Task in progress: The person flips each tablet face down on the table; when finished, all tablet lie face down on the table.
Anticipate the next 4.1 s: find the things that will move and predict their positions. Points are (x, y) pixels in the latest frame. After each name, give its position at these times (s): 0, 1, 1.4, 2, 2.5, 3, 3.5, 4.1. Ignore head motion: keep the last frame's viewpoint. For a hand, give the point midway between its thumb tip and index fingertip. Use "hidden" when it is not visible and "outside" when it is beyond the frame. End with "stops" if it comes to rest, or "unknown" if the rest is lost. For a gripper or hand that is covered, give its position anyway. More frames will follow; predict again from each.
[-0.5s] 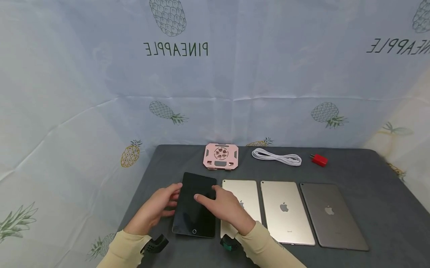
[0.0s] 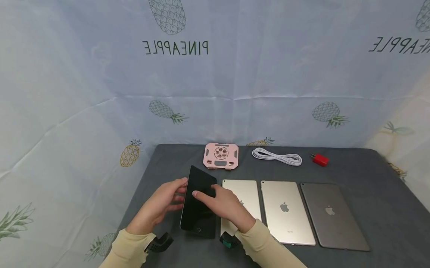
dark gray tablet with black screen: (199, 202) (206, 200) (210, 200) (214, 200) (217, 199) (210, 199) (203, 202) (198, 205)
left hand: (186, 185) (198, 181) (202, 179) (211, 188) (209, 186) (198, 186) (187, 187) (184, 188)
right hand: (202, 191) (204, 188) (205, 187) (210, 188) (218, 187) (214, 187) (215, 194) (212, 201)

